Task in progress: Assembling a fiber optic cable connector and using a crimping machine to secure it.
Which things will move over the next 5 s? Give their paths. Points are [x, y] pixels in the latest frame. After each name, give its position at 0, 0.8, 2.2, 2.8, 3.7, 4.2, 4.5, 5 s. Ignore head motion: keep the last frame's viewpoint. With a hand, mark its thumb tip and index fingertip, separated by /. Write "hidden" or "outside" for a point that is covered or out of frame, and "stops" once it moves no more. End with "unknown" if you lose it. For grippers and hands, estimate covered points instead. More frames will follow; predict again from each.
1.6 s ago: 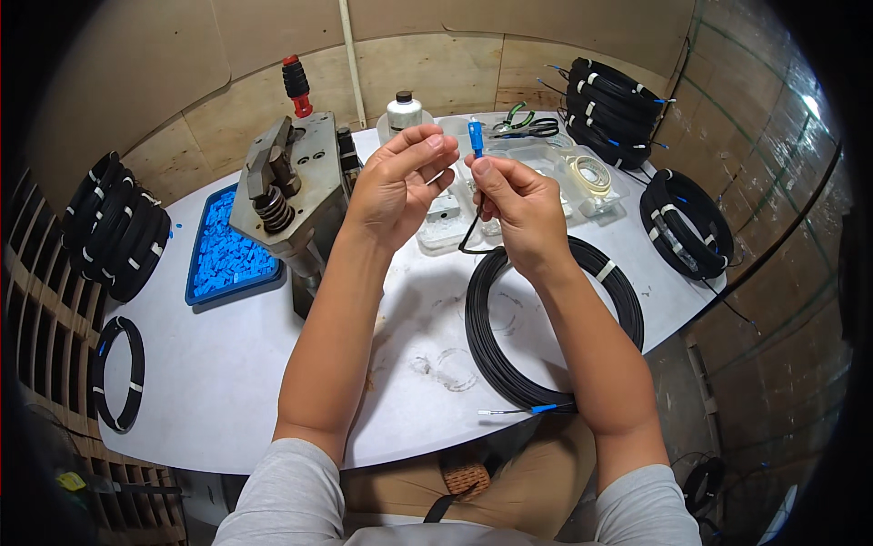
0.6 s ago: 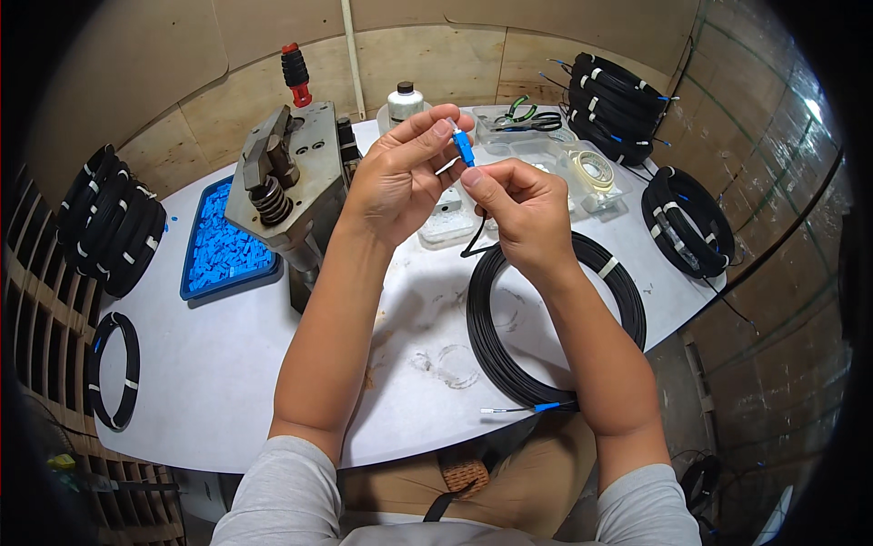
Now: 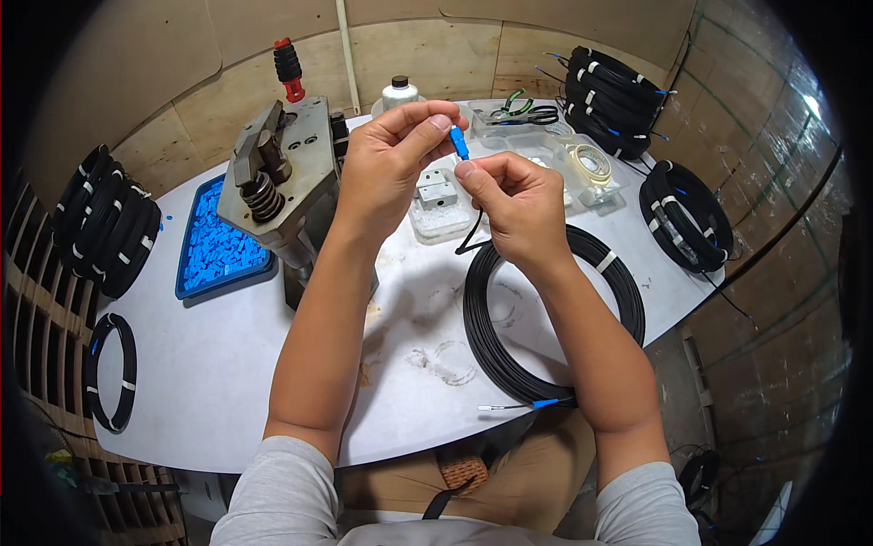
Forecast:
left hand: [440, 116]/[456, 111] [465, 137]/[461, 105] [462, 136]/[451, 98] [443, 131]/[449, 109] stops

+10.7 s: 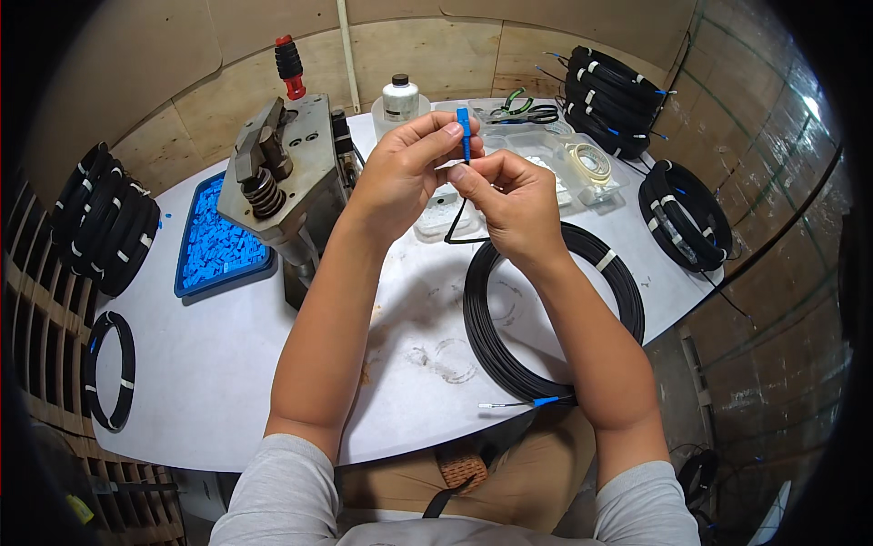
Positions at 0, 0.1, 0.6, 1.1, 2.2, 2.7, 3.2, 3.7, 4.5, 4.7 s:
right hand: [455, 170]/[458, 179] [454, 170]/[459, 180] [456, 168]/[457, 178] [457, 169]/[453, 179] [455, 173]/[438, 185] [452, 175]/[451, 187] [454, 172]/[462, 184] [458, 173]/[442, 180] [461, 167]/[449, 178] [459, 168]/[453, 186]

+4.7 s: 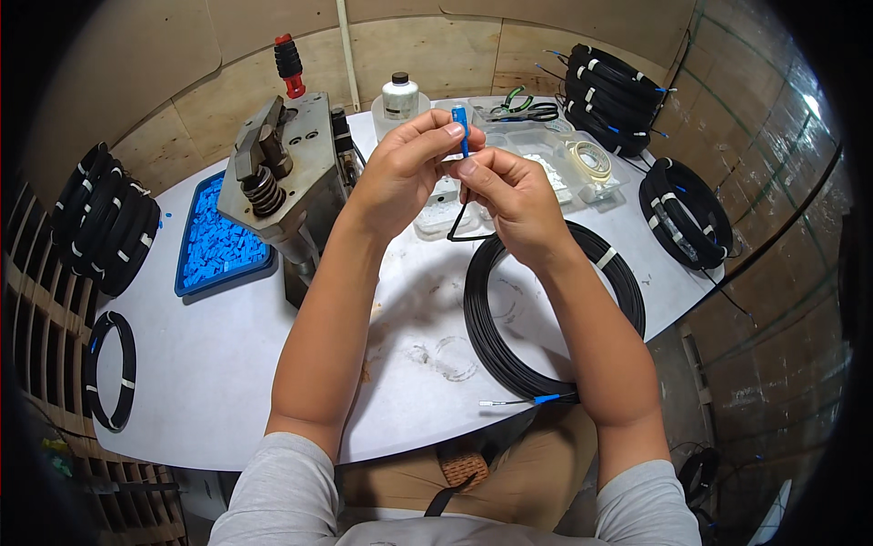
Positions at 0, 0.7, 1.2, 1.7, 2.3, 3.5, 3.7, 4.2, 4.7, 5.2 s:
coiled black fiber optic cable with blue connectors: [552, 310] [555, 332] [564, 318] [564, 322] [564, 320] [619, 244] [618, 239] [625, 237] [624, 233] [615, 229]
left hand: [454, 126]/[469, 133] [513, 171]/[517, 176] [495, 354]/[509, 312] [502, 379]/[498, 338] [519, 386]/[503, 347] [604, 180]/[603, 151] [604, 174]/[603, 152] [620, 185]/[620, 159] [626, 178]/[629, 149] [613, 174]/[609, 148]
right hand: [459, 165]/[453, 183] [513, 233]/[513, 241] [570, 356]/[567, 346] [603, 367]/[596, 341] [605, 382]/[607, 348] [674, 253]/[687, 201] [683, 238]/[728, 195] [679, 228]/[688, 180] [689, 231]/[710, 192] [676, 223]/[706, 193]

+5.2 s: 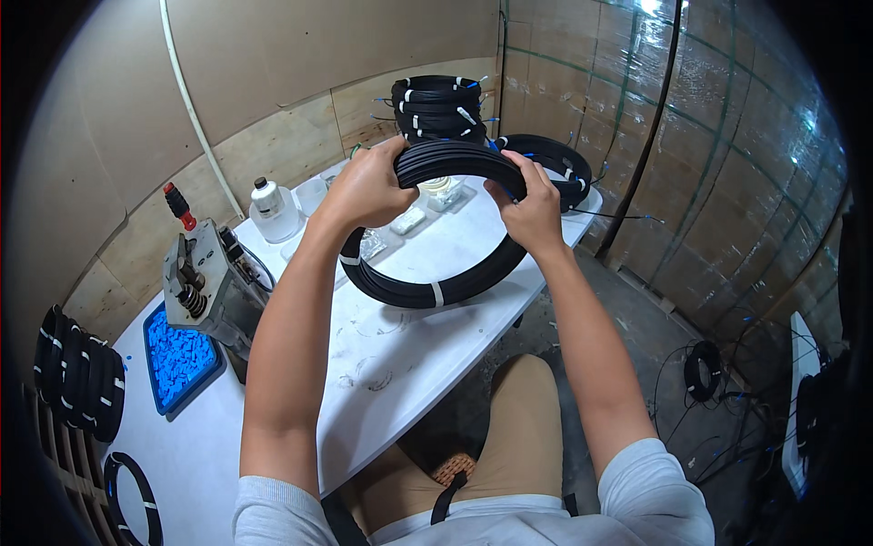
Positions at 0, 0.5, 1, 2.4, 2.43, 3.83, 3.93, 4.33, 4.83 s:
coiled black fiber optic cable with blue connectors: [435, 224] [438, 227] [445, 226] [455, 228] [455, 230] [467, 230] [445, 231] [420, 231] [422, 230]
left hand: [408, 188]/[400, 171] [411, 190]/[407, 165] [412, 187]/[412, 159] [427, 178]/[428, 156] [430, 179]/[431, 157] [425, 137]/[419, 146] [477, 163]/[422, 154] [407, 189]/[402, 146] [387, 195]/[398, 158]
right hand: [490, 190]/[504, 153] [502, 192]/[506, 163] [503, 191]/[501, 165] [481, 178]/[470, 146] [485, 179]/[473, 151] [442, 190]/[446, 189] [418, 205]/[419, 192] [437, 235]/[430, 210] [479, 206]/[469, 179]

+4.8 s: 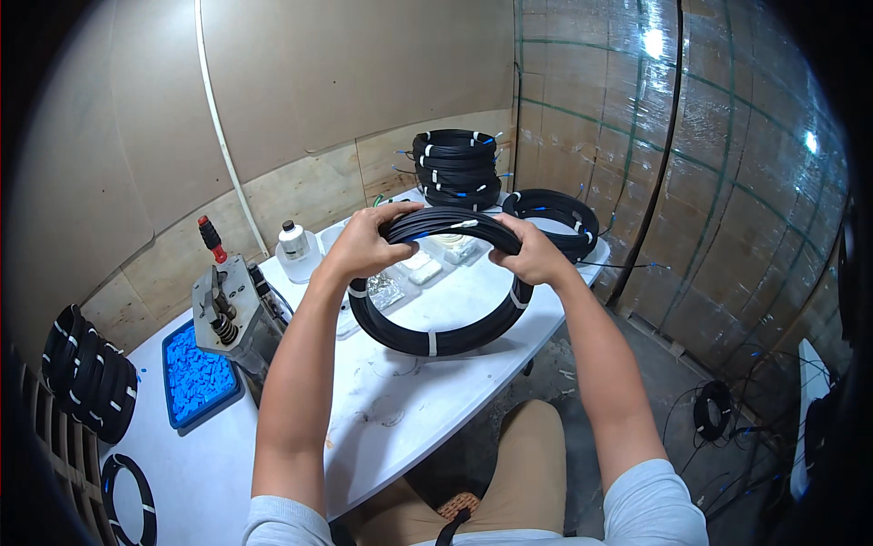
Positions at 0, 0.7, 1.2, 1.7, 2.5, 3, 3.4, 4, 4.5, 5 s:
coiled black fiber optic cable with blue connectors: [439, 281] [446, 276] [454, 327] [471, 316] [462, 297] [418, 305] [432, 284] [444, 285] [448, 288] [444, 320]
left hand: [408, 248]/[419, 214] [414, 240]/[416, 206] [415, 283]/[404, 274] [426, 276]/[417, 249] [463, 196]/[471, 226] [431, 284]/[408, 267] [366, 310]/[364, 288] [386, 289]/[376, 271] [393, 283]/[384, 265] [381, 321]/[376, 317]
right hand: [492, 260]/[483, 235] [504, 246]/[511, 216] [486, 273]/[500, 269] [501, 263]/[515, 250] [466, 272]/[475, 220] [454, 283]/[451, 253] [493, 266]/[496, 263] [493, 248]/[496, 229] [500, 267]/[509, 249] [490, 278]/[500, 275]

